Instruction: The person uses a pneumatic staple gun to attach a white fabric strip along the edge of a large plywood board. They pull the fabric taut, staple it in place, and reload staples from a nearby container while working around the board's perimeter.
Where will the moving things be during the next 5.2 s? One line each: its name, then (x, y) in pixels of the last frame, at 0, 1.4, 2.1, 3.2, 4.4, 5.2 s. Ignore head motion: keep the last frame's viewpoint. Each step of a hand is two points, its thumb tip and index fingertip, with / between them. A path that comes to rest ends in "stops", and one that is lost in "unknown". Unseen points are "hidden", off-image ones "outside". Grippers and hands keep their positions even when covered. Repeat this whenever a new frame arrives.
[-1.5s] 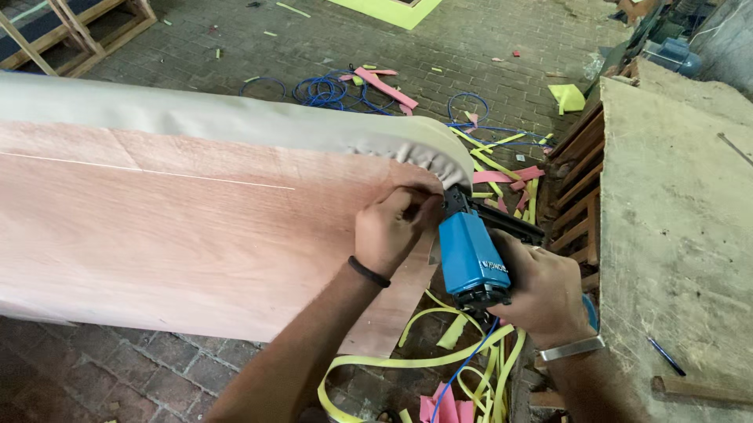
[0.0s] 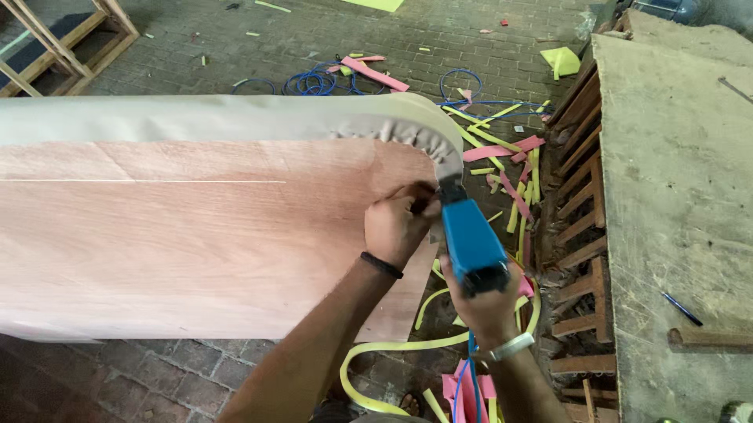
blue pneumatic staple gun: (471, 241) (427, 298) (304, 299) (247, 297) (296, 265) (137, 375)
white fabric strip: (200, 118) (150, 137) (160, 164) (129, 200) (182, 191) (41, 201)
left hand: (438, 200)/(431, 195) (272, 185)/(267, 177) (195, 135)/(219, 143) (170, 203)/(227, 162) (204, 203)/(244, 160) (76, 210)/(83, 168)
right hand: (444, 261)/(454, 260) (406, 317)/(415, 322) (274, 307)/(279, 307) (226, 302)/(246, 287) (274, 276)/(287, 254) (108, 374)/(157, 347)

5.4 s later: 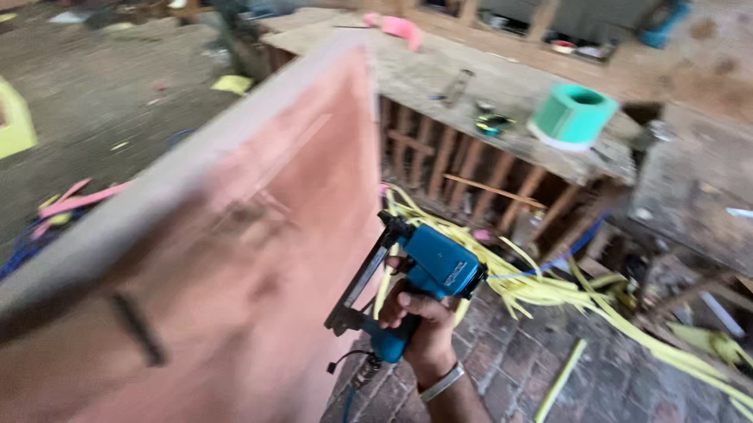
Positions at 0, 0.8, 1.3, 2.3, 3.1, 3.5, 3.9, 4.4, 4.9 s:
blue pneumatic staple gun: (414, 280) (716, 312) outside outside (700, 198) (661, 191) (565, 219) (461, 291) (260, 358)
strip of metal staples: (739, 213) (739, 213) (739, 213) outside (721, 156) hidden hidden hidden hidden
left hand: (283, 280)/(297, 217) (675, 301)/(688, 260) (729, 237)/(729, 232) outside (708, 173)/(698, 165) (604, 205)/(602, 201) (525, 222)/(533, 239) (403, 305)/(434, 327) (187, 359)/(185, 351)
right hand: (404, 299)/(393, 265) (705, 307)/(688, 288) outside outside (704, 204)/(679, 197) (661, 203)/(645, 191) (568, 228)/(556, 232) (468, 306)/(459, 320) (228, 389)/(237, 386)

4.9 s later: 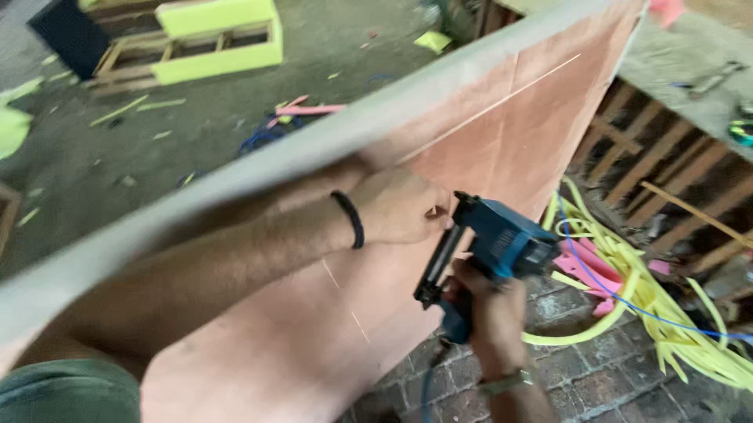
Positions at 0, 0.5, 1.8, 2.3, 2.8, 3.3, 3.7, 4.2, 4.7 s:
blue pneumatic staple gun: (488, 253) (346, 254) (264, 305) (281, 312) (409, 302) (547, 210) (565, 121) (514, 128) (439, 180)
white fabric strip: (294, 147) (268, 189) (250, 240) (242, 237) (293, 185) (415, 150) (401, 129) (379, 132) (321, 156)
left hand: (439, 223)/(432, 219) (250, 161)/(250, 166) (161, 244)/(205, 210) (156, 279)/(176, 241) (243, 259)/(268, 181) (468, 122)/(482, 76) (452, 73)/(436, 76) (389, 127)/(400, 87) (281, 194)/(300, 127)
right hand: (454, 264)/(459, 266) (303, 253)/(312, 257) (232, 318)/(244, 319) (251, 338)/(267, 302) (385, 303)/(389, 313) (526, 210)/(531, 198) (546, 125)/(544, 117) (494, 142)/(498, 128) (416, 194)/(419, 181)

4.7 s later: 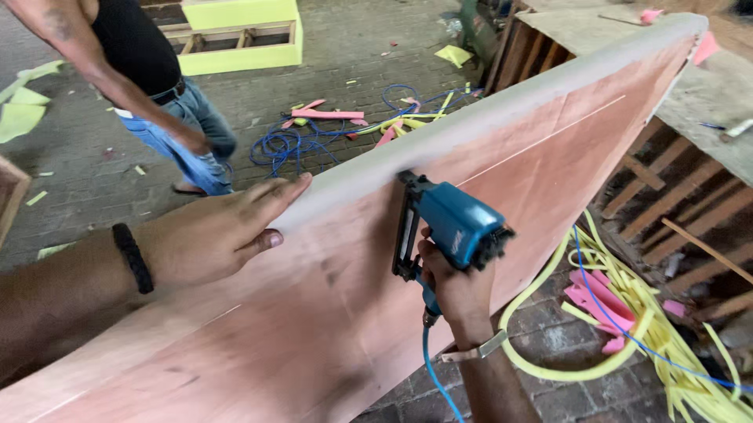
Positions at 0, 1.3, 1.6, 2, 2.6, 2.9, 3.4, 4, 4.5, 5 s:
blue pneumatic staple gun: (449, 233) outside outside outside outside outside outside outside outside outside
white fabric strip: (329, 194) (20, 345) outside outside outside outside outside outside outside outside
left hand: (283, 239)/(310, 170) outside outside outside outside outside outside outside outside outside
right hand: (424, 245)/(428, 230) outside outside outside outside outside outside outside outside outside

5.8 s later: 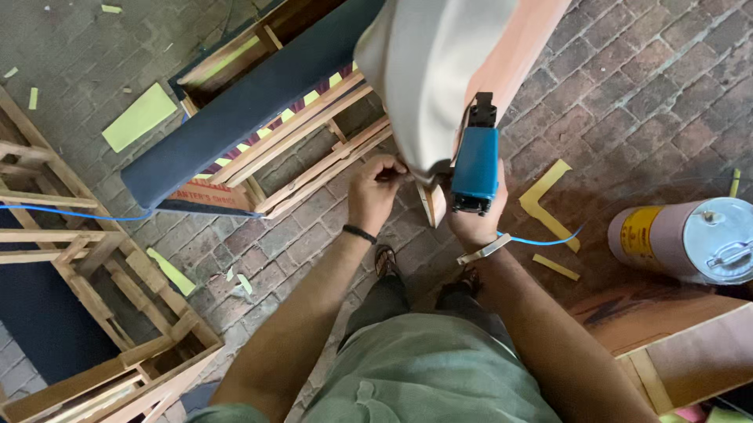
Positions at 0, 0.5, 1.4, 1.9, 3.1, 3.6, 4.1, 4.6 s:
blue pneumatic staple gun: (475, 162) (495, 172) (486, 233) (497, 208) (611, 51) (616, 90) (577, 107) (572, 134)
white fabric strip: (429, 53) (422, 62) outside outside outside outside outside outside
left hand: (408, 170)/(402, 167) (436, 184)/(413, 170) (397, 166)/(382, 121) (439, 109)/(388, 8) (463, 13)/outside (447, 58)/outside (453, 54)/outside (443, 87)/(380, 5)
right hand: (443, 174)/(462, 159) (468, 202)/(478, 195) (468, 257)/(457, 228) (470, 245)/(470, 218) (565, 113)/(576, 68) (576, 128)/(573, 101) (566, 119)/(561, 98) (558, 143)/(558, 92)

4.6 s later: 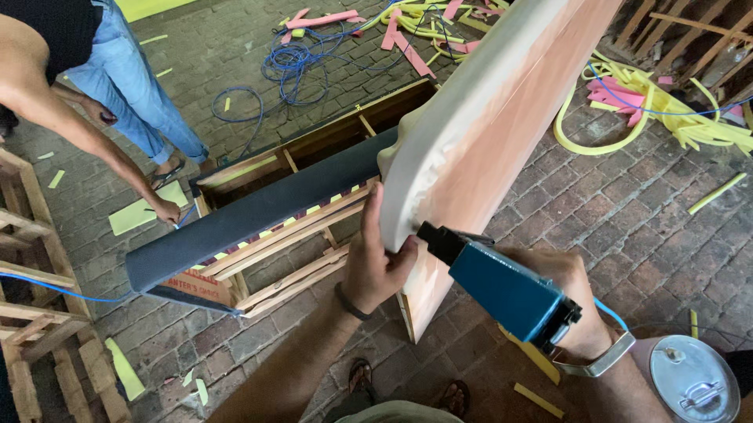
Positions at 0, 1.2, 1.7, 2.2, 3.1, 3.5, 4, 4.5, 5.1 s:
blue pneumatic staple gun: (500, 286) (493, 277) (592, 179) outside (592, 41) (561, 100) (539, 163) (540, 184) (545, 148)
white fabric strip: (485, 65) outside stops
left hand: (415, 239)/(375, 191) (314, 238)/(305, 185) (534, 56)/outside outside (488, 67)/outside (435, 139)/(453, 45) (451, 66)/(454, 42) (457, 69)/(459, 41) (446, 67)/(454, 44)
right hand: (491, 291)/(489, 255) (481, 303)/(481, 285) (569, 198)/(573, 200) (635, 13)/outside (576, 51)/(567, 45) (541, 112)/(534, 104) (507, 180)/(504, 167) (518, 206)/(512, 185) (522, 164)/(519, 144)

